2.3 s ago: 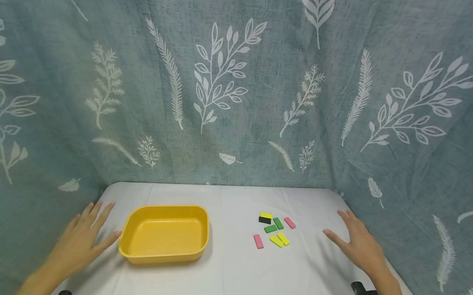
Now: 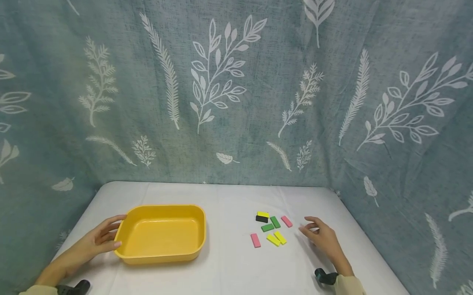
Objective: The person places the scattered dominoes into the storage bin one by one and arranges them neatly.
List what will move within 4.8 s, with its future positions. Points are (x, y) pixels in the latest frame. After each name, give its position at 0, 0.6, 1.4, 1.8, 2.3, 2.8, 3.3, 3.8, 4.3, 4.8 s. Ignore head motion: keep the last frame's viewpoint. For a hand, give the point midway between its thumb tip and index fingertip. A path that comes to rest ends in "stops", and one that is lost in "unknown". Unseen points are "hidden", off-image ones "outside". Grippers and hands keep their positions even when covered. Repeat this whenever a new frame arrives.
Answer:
pink domino: (287, 221) (287, 221) (286, 221) (286, 222) (286, 223) (286, 223) (285, 220) (276, 215) (266, 212) (253, 209)
right hand: (306, 221) (298, 223) (291, 219) (290, 220) (291, 223) (292, 222) (289, 219) (282, 215) (272, 212) (259, 210)

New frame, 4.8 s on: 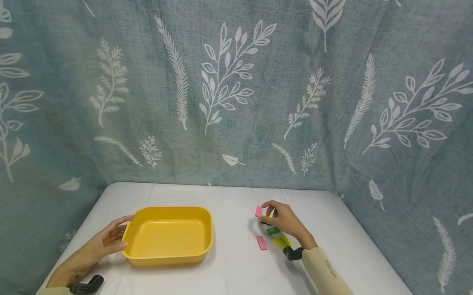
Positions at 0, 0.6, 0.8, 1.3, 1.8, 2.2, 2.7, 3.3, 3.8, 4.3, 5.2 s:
pink domino: (259, 211) (244, 209) (239, 208) (225, 207) (207, 209) (194, 211) (177, 215) (163, 215) (154, 218) (148, 224) (146, 230)
right hand: (264, 211) (250, 208) (246, 209) (232, 208) (215, 209) (202, 211) (186, 215) (173, 214) (164, 217) (160, 223) (157, 228)

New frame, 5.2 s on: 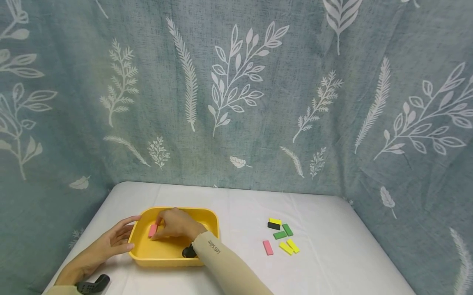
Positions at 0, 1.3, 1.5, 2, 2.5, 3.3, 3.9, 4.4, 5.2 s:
right hand: (164, 229) (174, 214) (182, 210) (210, 206) (235, 206) (280, 214) (295, 225) (297, 227) (292, 227)

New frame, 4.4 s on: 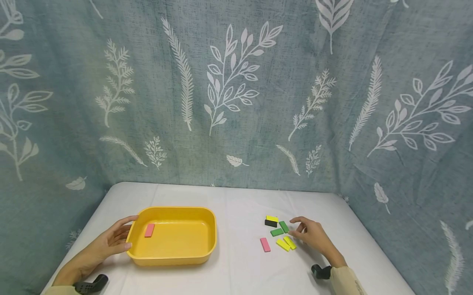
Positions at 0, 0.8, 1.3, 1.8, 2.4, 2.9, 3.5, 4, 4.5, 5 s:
green domino: (284, 227) (284, 227) (285, 228) (286, 229) (287, 226) (281, 219) (269, 213) (257, 209) (247, 206) (237, 205)
right hand: (293, 224) (288, 224) (290, 227) (291, 227) (292, 223) (287, 219) (275, 212) (263, 208) (254, 205) (243, 204)

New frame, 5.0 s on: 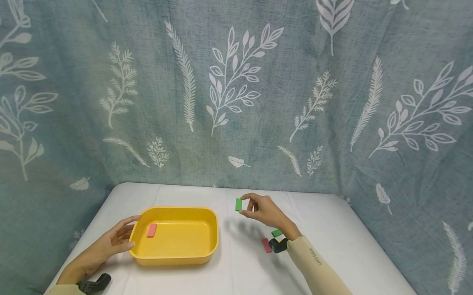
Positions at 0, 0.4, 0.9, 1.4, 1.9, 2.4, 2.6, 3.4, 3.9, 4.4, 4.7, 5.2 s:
green domino: (239, 205) (230, 203) (221, 203) (210, 202) (198, 204) (186, 205) (181, 206) (167, 210) (164, 215) (162, 223) (161, 226) (160, 229)
right hand: (245, 205) (238, 203) (229, 203) (218, 202) (207, 204) (196, 204) (191, 205) (178, 208) (174, 214) (173, 220) (172, 223) (171, 227)

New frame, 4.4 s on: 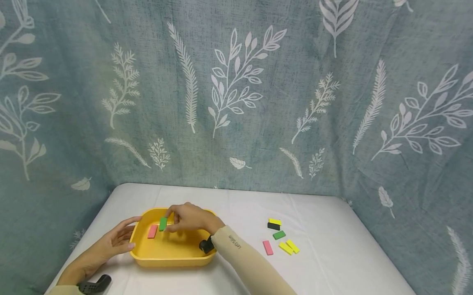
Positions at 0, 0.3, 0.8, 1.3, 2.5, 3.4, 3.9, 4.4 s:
right hand: (174, 221) (173, 225) (171, 228) (171, 229) (188, 213) (259, 220) (292, 235) (296, 243)

